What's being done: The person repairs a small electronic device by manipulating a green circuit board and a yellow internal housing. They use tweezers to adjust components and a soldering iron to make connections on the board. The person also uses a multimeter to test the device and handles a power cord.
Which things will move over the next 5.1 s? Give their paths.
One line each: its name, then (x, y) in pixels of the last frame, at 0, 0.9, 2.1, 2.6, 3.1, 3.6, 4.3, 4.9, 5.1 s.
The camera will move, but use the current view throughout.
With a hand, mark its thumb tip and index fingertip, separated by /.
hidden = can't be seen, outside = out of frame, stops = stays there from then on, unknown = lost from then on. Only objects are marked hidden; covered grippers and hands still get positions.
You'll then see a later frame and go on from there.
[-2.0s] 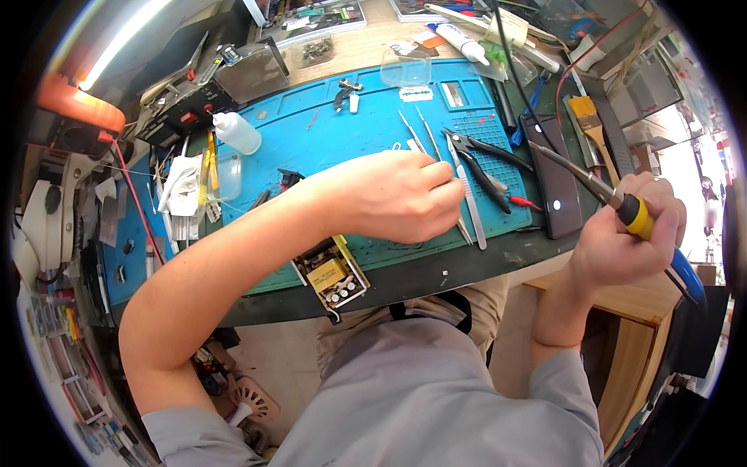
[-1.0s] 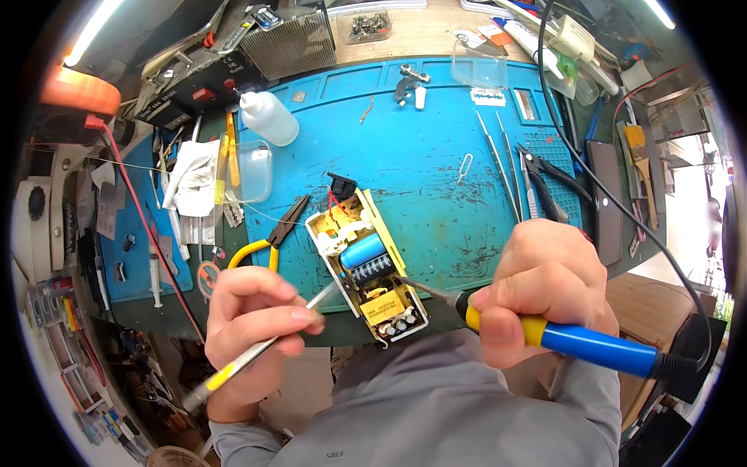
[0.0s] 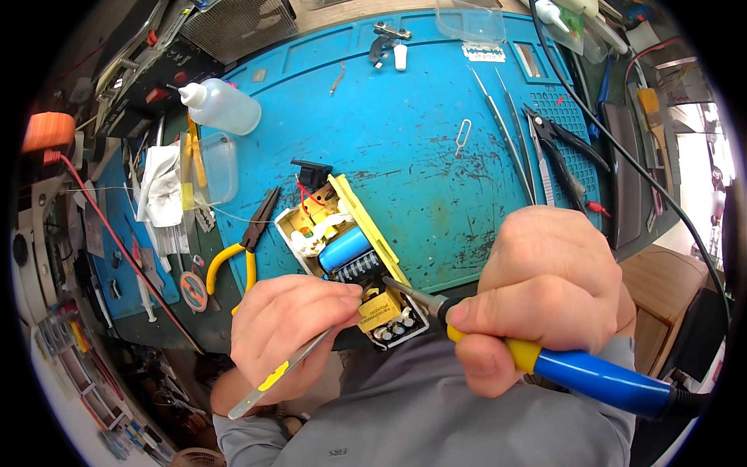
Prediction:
blue and yellow soldering iron: (525, 354) (519, 361) (513, 364) (512, 363) (514, 361) (618, 357) (615, 244) (605, 204) (607, 206)
power supply circuit board: (350, 258) (350, 258) (350, 258) (350, 258) (350, 258) (350, 258) (327, 191) (382, 204) (401, 208)
metal tweezers with yellow band: (289, 364) (327, 389) (318, 381) (314, 381) (316, 378) (300, 405) (559, 159) stops
left hand: (346, 307)/(348, 300) (353, 320)/(356, 304) (351, 305)/(354, 309) (354, 304)/(352, 298) (355, 303)/(355, 297) (325, 335)/(322, 342) (446, 313)/(403, 248) (323, 277)/(300, 213) (351, 278)/(308, 215)
right hand: (435, 348)/(462, 307) (430, 356)/(456, 310) (433, 342)/(449, 310) (431, 343)/(450, 309) (427, 349)/(453, 310) (568, 441)/(636, 363) (593, 238)/(609, 218) (580, 191)/(599, 185) (581, 194)/(602, 188)

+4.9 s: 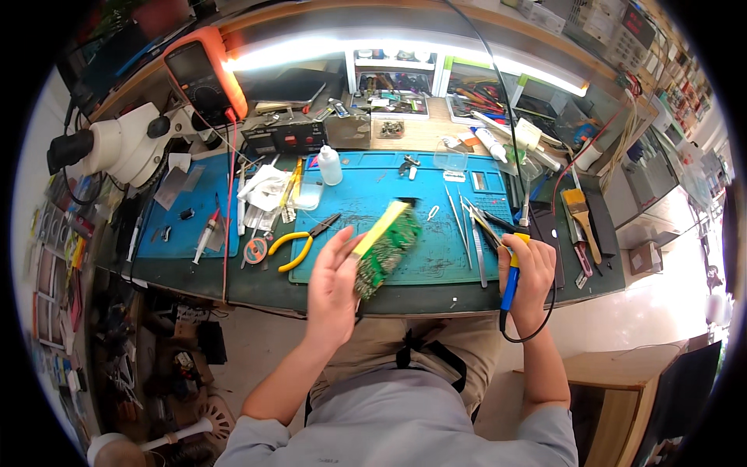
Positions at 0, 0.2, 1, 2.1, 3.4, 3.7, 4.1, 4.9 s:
blue and yellow soldering iron: (517, 251) (519, 252) (504, 245) (436, 266) (421, 274) (420, 274) (419, 273) (426, 265)
thin solder wire: hidden hidden (255, 178) (285, 171) (287, 183) stops
left hand: (350, 257)/(347, 229) (366, 256)/(355, 224) (312, 228)/(310, 223) (338, 254)/(338, 241) (342, 257)/(344, 246) (343, 257)/(345, 246) (342, 258)/(345, 247) (341, 252)/(343, 239)
right hand: (502, 248)/(508, 236) (503, 250)/(510, 237) (493, 258)/(507, 222) (426, 266)/(434, 259) (407, 285)/(410, 257) (412, 284)/(414, 263) (411, 283)/(414, 261) (421, 283)/(422, 255)

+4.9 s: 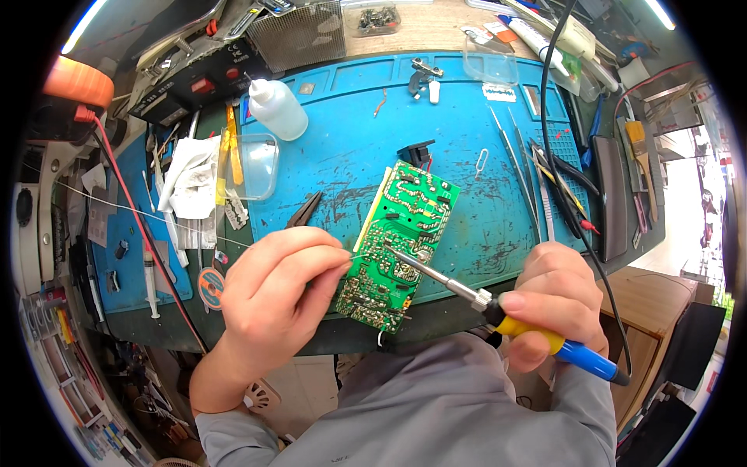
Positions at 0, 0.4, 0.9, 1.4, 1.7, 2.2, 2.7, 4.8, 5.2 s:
blue and yellow soldering iron: (511, 321) (535, 306) (540, 301) (537, 309) (536, 316) (538, 323) (558, 295) hidden hidden
power supply circuit board: (397, 246) (397, 246) (397, 246) (397, 246) (397, 246) (406, 244) (403, 244) (388, 253) (398, 230)
thin solder wire: (187, 228) (178, 234) (136, 253) (133, 216) stops
left hand: (339, 263)/(339, 252) (313, 251)/(310, 240) (223, 278)/(222, 265) (220, 269)/(218, 252) (387, 356)/(342, 300) (396, 329)/(352, 270) (398, 318)/(345, 256) (383, 301)/(283, 236) (392, 268)/(355, 193)
right hand: (506, 359)/(500, 296) (530, 359)/(538, 290) (520, 339)/(546, 286) (526, 334)/(536, 295) (525, 340)/(539, 306) (527, 348)/(535, 318) (529, 336)/(572, 293) unknown

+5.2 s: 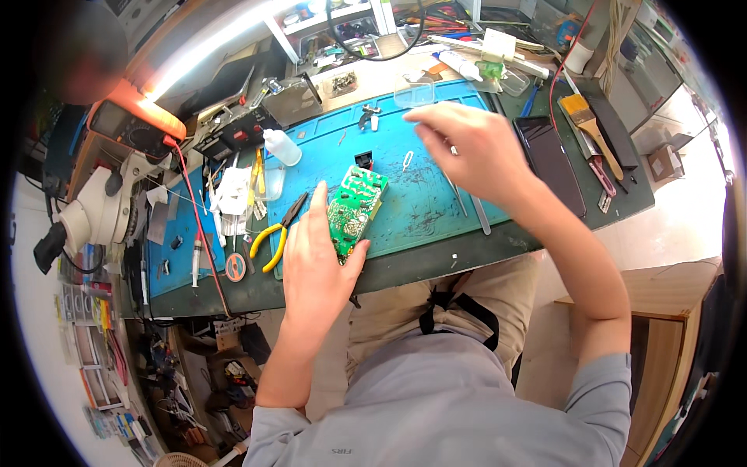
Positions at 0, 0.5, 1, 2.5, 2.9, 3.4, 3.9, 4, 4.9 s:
power supply circuit board: (354, 212) (330, 223) (330, 221) (335, 225) stops
left hand: (358, 245)/(318, 186) (310, 238)/(310, 204) (288, 218)/(330, 204) (291, 221)/(335, 207) (290, 222)/(336, 207) (294, 222)/(336, 207) stops
right hand: (422, 133)/(408, 118) (405, 155)/(362, 141) (382, 168)/(356, 144) (395, 168)/(353, 144) (388, 168)/(358, 148) (377, 172)/(356, 153) stops

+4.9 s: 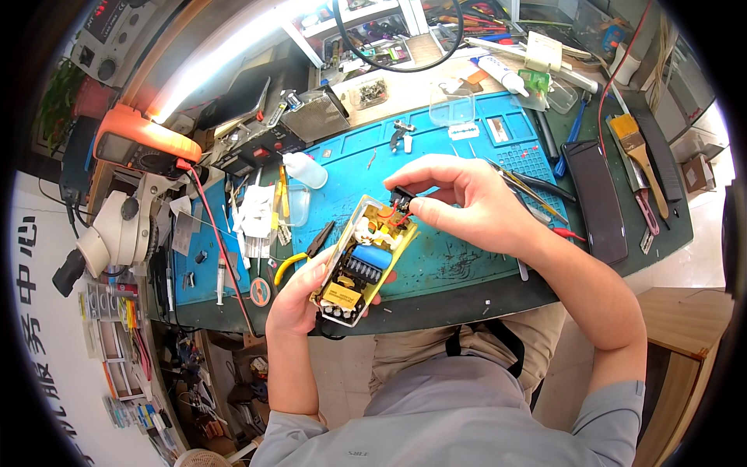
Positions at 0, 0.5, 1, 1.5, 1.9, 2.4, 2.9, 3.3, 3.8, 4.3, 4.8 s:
left hand: (321, 263)/(364, 238) (320, 265)/(366, 238) (321, 261)/(366, 237) (325, 264)/(369, 237) (321, 257)/(367, 235) (328, 255)/(373, 233) (333, 262)/(375, 232) (333, 262)/(378, 230) stops
right hand: (417, 206)/(391, 186) (416, 207)/(392, 183) (405, 221)/(400, 211) (402, 229)/(402, 221) (409, 196)/(414, 191) (405, 217)/(406, 208) (410, 221)/(410, 210) (413, 218)/(415, 212) stops

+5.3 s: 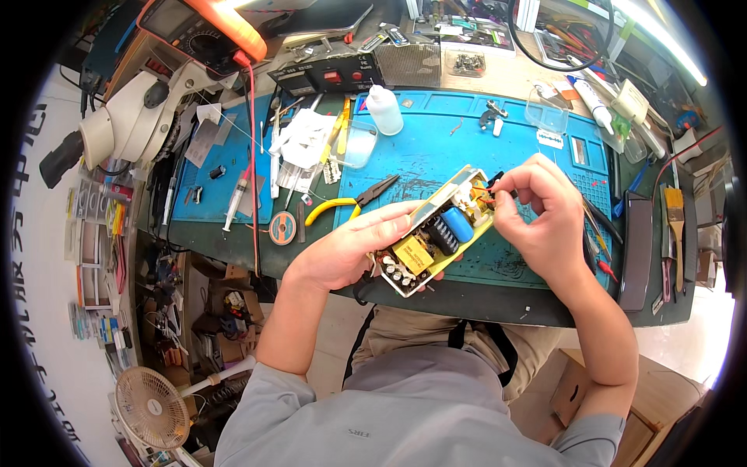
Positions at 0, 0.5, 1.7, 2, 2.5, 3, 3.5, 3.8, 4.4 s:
right hand: (501, 198)/(506, 195) (490, 196)/(497, 196) (496, 195)/(505, 195) (489, 201)/(497, 198) (494, 195)/(503, 194) (510, 172)/(514, 178) stops

